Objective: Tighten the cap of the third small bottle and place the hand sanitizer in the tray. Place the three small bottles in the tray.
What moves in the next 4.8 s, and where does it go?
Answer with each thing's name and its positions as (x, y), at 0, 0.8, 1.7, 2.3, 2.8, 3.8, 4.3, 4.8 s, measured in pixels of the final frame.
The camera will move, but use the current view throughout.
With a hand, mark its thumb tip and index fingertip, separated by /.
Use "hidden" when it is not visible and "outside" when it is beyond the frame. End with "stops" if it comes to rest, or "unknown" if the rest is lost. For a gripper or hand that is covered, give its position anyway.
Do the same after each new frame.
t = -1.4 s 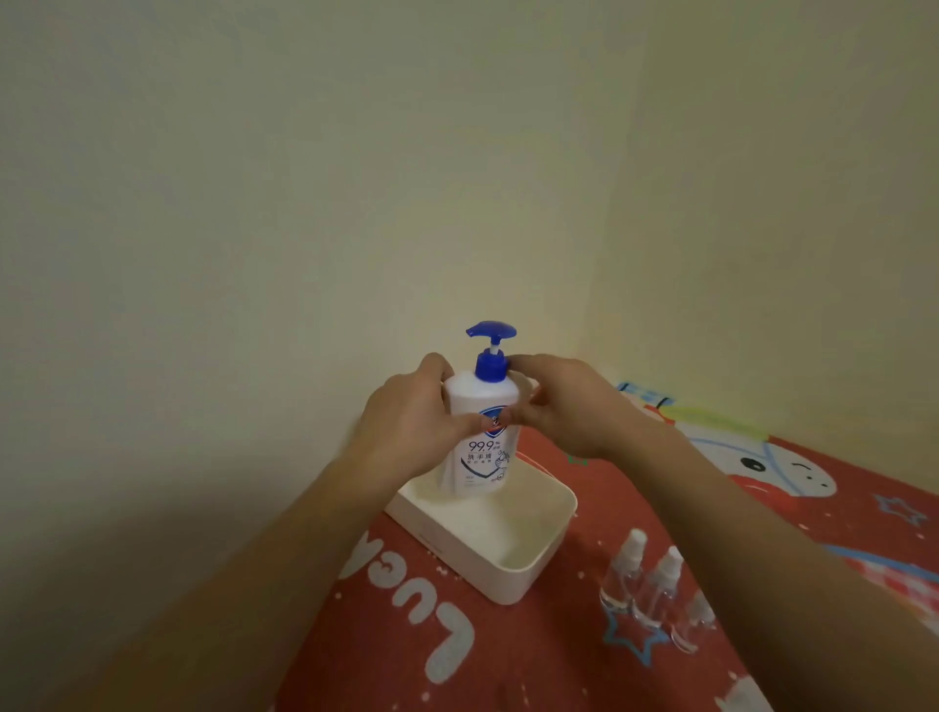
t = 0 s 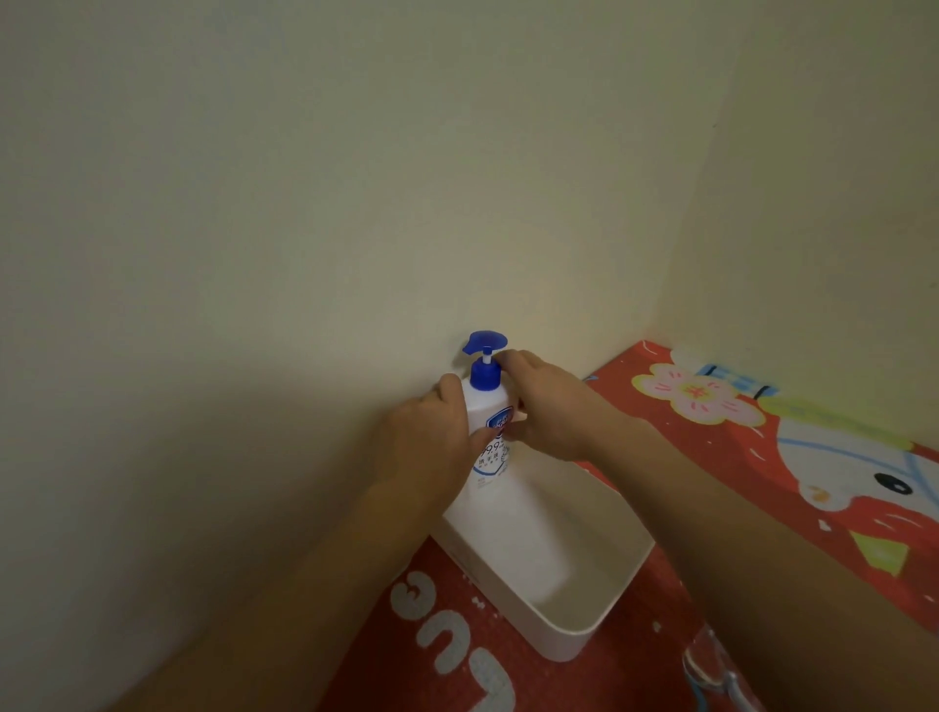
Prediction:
small clear spray bottle: (704, 661) (704, 661) (738, 664) (723, 595) (575, 506) (528, 495) (532, 487) (527, 481)
small clear spray bottle: (741, 691) (741, 691) (798, 705) (820, 632) (641, 516) (559, 491) (559, 489) (548, 485)
left hand: (496, 414)/(453, 387) (508, 393)/(474, 381) (765, 607)/(752, 597) (726, 528)/(723, 534) (591, 453)/(580, 452) (529, 438)/(542, 429) (522, 428)/(528, 431) (531, 419)/(530, 423)
right hand: (502, 430)/(490, 362) (575, 397)/(563, 397) (807, 653)/(792, 628) (832, 564)/(822, 572) (646, 471)/(653, 477) (566, 457)/(571, 457) (564, 455)/(577, 470) (548, 461)/(561, 457)

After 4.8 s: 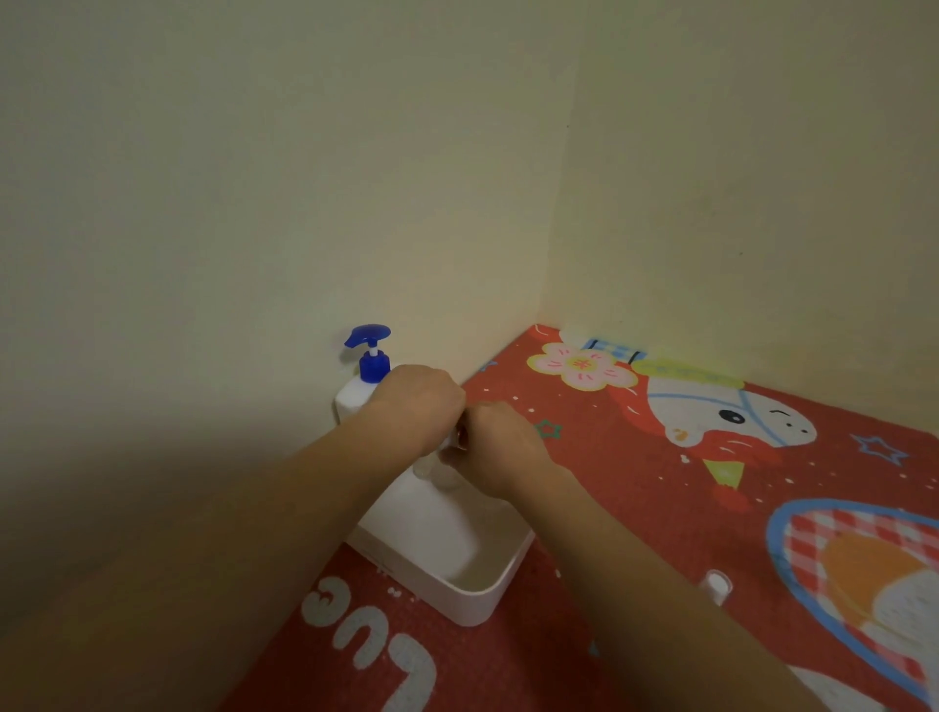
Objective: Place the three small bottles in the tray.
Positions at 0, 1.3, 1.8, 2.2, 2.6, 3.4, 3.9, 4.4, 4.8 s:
small clear spray bottle: (713, 592) (713, 592) (713, 592) (713, 592) (713, 592) (711, 627) (611, 498) (493, 457) (462, 466)
left hand: (428, 406)/(429, 411) (429, 422)/(439, 409) (438, 397)/(438, 388) (504, 352)/(482, 376) (571, 414)/(573, 429) (573, 543)/(576, 547) (505, 588)/(501, 603) (456, 576)/(444, 583) (449, 574)/(437, 582)
right hand: (450, 444)/(462, 439) (445, 458)/(452, 428) (462, 450)/(463, 420) (539, 402)/(546, 426) (647, 440)/(671, 473) (701, 585)/(679, 536) (617, 472)/(606, 414) (508, 439)/(494, 406) (483, 449)/(477, 446)

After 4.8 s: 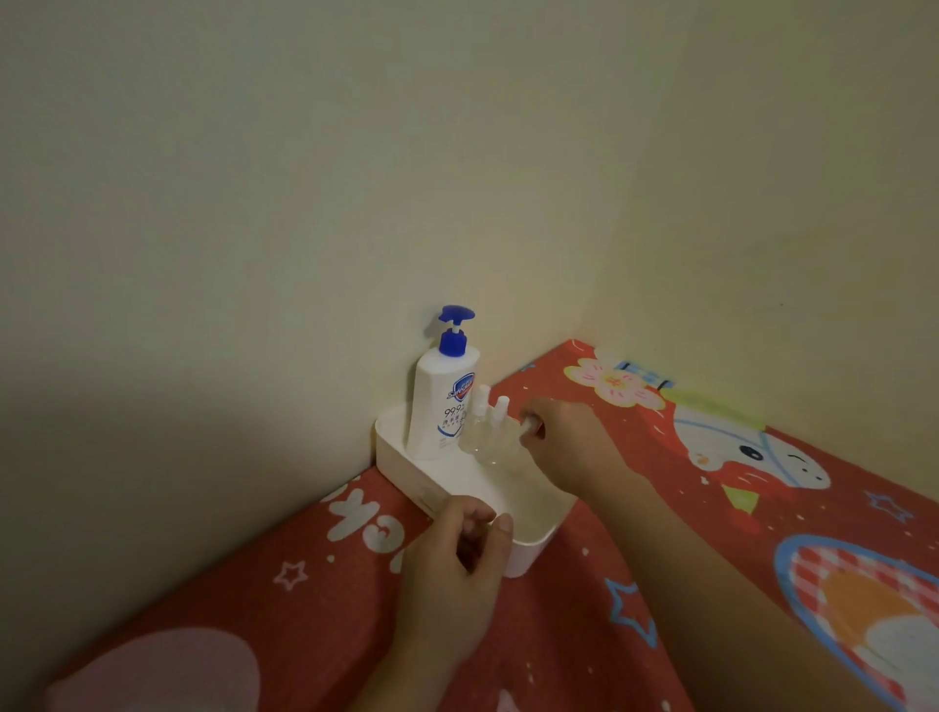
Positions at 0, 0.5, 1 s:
right hand: (533, 430)/(528, 428) (521, 428)/(519, 426) (517, 435)/(517, 410)

